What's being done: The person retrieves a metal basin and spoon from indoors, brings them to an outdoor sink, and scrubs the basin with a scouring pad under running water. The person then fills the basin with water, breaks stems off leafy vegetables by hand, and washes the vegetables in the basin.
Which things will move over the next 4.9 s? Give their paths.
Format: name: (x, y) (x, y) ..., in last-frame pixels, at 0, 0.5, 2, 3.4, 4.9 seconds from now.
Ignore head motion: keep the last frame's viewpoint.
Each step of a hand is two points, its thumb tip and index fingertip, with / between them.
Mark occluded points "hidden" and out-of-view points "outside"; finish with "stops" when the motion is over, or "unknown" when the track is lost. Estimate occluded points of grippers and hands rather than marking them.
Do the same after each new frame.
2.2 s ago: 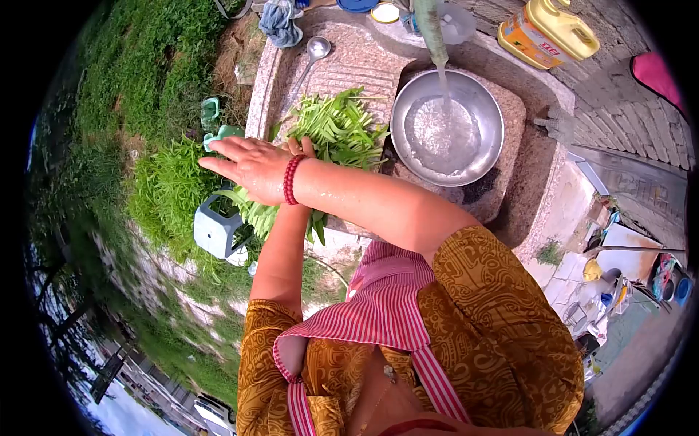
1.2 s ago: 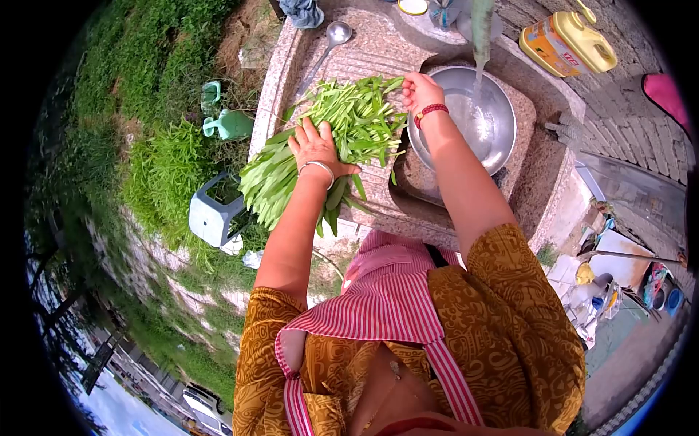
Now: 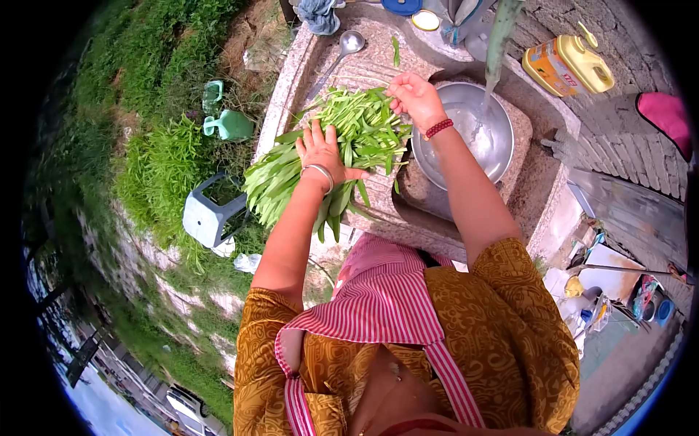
bunch of leafy green vegetables: (324, 152) (324, 154) (328, 145) (339, 157) (312, 175)
left hand: (364, 171)/(327, 125) (318, 139)/(335, 139) (338, 149)/(318, 132) (346, 180)/(345, 159) (340, 186)/(333, 163)
right hand: (393, 87)/(391, 85) (330, 161)/(333, 158) (228, 166)/(230, 158) (343, 173)/(333, 147) (335, 223)/(339, 171)

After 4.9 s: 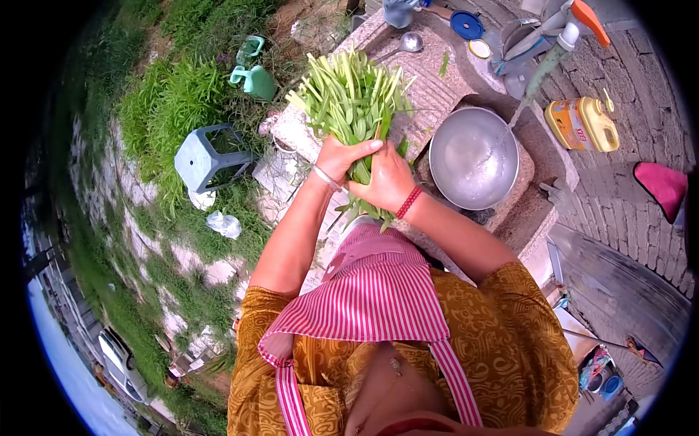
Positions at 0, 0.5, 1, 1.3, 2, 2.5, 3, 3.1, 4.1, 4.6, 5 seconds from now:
bunch of leafy green vegetables: (354, 125) (341, 132) (337, 133) (341, 134) (341, 132) (343, 131) (346, 134) (346, 135) (347, 130) (336, 121) (337, 124)
left hand: (377, 142)/(374, 123) (340, 150)/(333, 113) (341, 150)/(334, 108) (341, 149)/(335, 107) (339, 148)/(332, 106) (340, 149)/(332, 107) (340, 147)/(333, 108) (340, 146)/(334, 109) (342, 144)/(341, 115) (338, 124)/(346, 112) (343, 121)/(345, 116)
right hand: (353, 181)/(375, 134) (380, 156)/(380, 147) (385, 115)/(388, 111) (416, 97)/(416, 97) (384, 121)/(389, 121) (402, 130)/(403, 126) (416, 112)/(411, 113) (419, 116)/(415, 115) (414, 117)/(416, 110) (385, 140)/(386, 137) (374, 152)/(378, 148)

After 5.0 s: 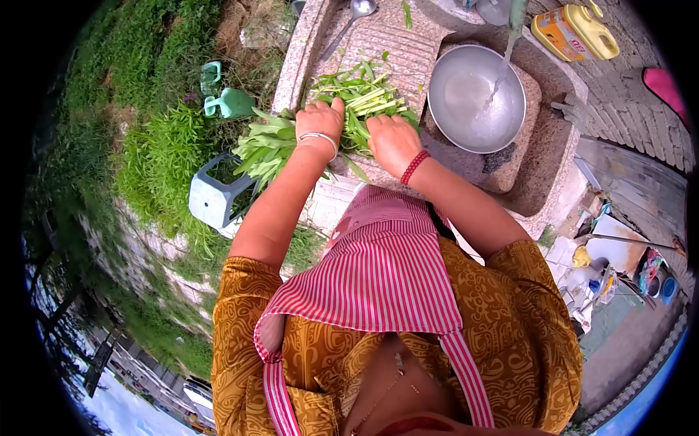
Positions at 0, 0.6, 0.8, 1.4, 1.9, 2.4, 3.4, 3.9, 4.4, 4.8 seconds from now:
bunch of leafy green vegetables: (324, 124) (327, 125) (324, 127) (328, 124) (324, 126) (320, 131) (306, 146) (318, 134) stops
left hand: (329, 117)/(329, 111) (333, 118)/(331, 111) (335, 118)/(332, 115) (337, 117)/(335, 113) (332, 129)/(332, 102) (319, 132)/(318, 115) (321, 131)/(320, 120) (320, 132)/(320, 116) (320, 131)/(320, 118) (323, 138)/(319, 114)
right hand: (373, 138)/(376, 132) (372, 127)/(369, 135) (374, 128)/(373, 138) (438, 70)/(437, 79) (380, 117)/(371, 104) (365, 117)/(371, 111) (266, 80)/(268, 73) (351, 120)/(345, 117) (368, 106)/(371, 104) (358, 110)/(362, 109)

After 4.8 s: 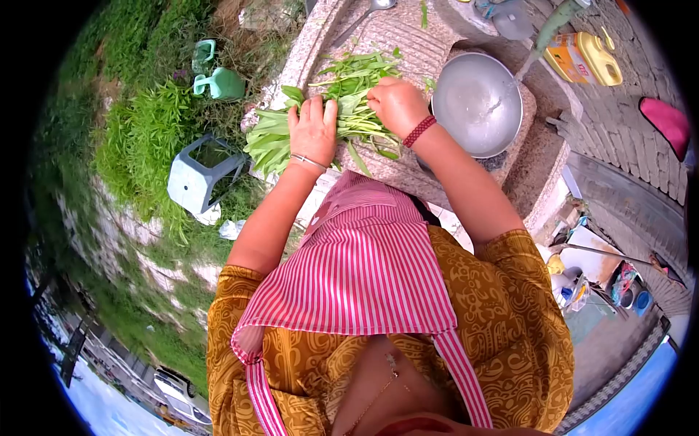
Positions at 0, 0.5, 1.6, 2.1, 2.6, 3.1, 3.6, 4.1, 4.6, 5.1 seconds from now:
bunch of leafy green vegetables: (325, 118) (343, 111) (363, 110) (363, 110) (353, 109) (346, 102) (344, 101) (339, 103) stops
left hand: (328, 126)/(329, 100) (346, 138)/(334, 94) (364, 85)/(364, 54) (197, 87)/(175, 56) (352, 146)/(339, 85) (340, 118)/(332, 76) (338, 116)/(335, 81) (334, 111)/(336, 82) (334, 111)/(336, 81) (338, 117)/(336, 80)
right hand: (371, 102)/(374, 101) (488, 168)/(485, 167) (528, 71)/(529, 67) unknown

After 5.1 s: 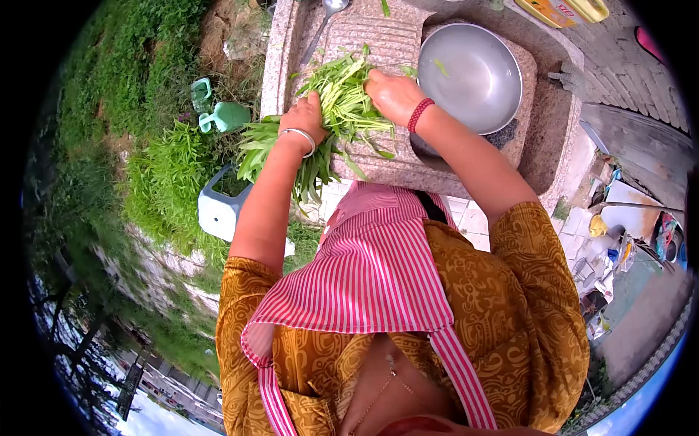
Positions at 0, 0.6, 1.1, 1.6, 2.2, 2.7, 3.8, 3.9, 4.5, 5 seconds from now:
bunch of leafy green vegetables: (315, 122) (322, 117) (318, 119) (313, 125) (298, 137) (306, 133) (301, 136) (305, 137) (295, 144) (292, 149)
left hand: (324, 131)/(312, 96) (322, 131)/(313, 97) (318, 119)/(316, 100) (321, 119)/(320, 103) (329, 118)/(326, 110) (334, 116)/(332, 109) (330, 115)/(327, 106) (331, 112)/(329, 103) (335, 120)/(330, 113) (346, 158)/(343, 147)
right hand: (376, 98)/(374, 92) (420, 65)/(417, 73) (369, 99)/(369, 96) (373, 66)/(375, 59) (371, 98)/(371, 90) (375, 88)/(373, 97) (99, 155)/(62, 125) (158, 179)/(128, 160) (356, 137)/(332, 100) (355, 131)/(342, 107)

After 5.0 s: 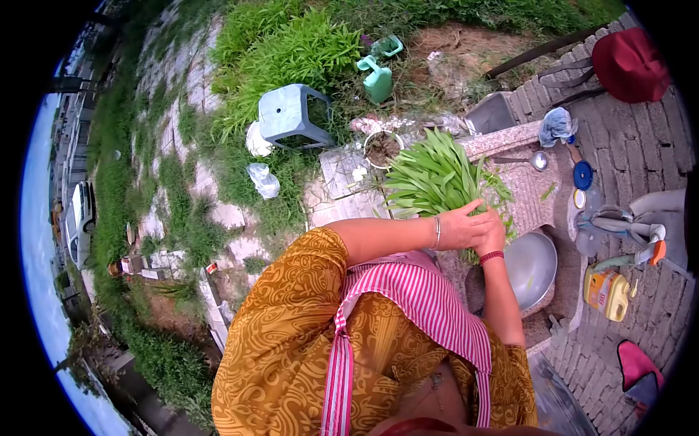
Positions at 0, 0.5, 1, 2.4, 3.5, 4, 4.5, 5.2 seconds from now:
bunch of leafy green vegetables: (450, 191) (462, 195) (468, 199) (469, 198) (512, 270) stops
left hand: (470, 239)/(477, 234) (449, 233)/(476, 218) (457, 235)/(497, 224) (479, 213)/(496, 209) (516, 295)/(538, 263) (522, 318)/(517, 324) (524, 285)/(524, 293) (524, 317)/(517, 283)
right hand: (469, 226)/(483, 209) (499, 222)/(502, 215) (512, 264)/(513, 262) (502, 258)/(499, 261) (504, 388)/(502, 384) (509, 333)/(505, 333) (536, 335)/(533, 337) (529, 326)/(523, 323)

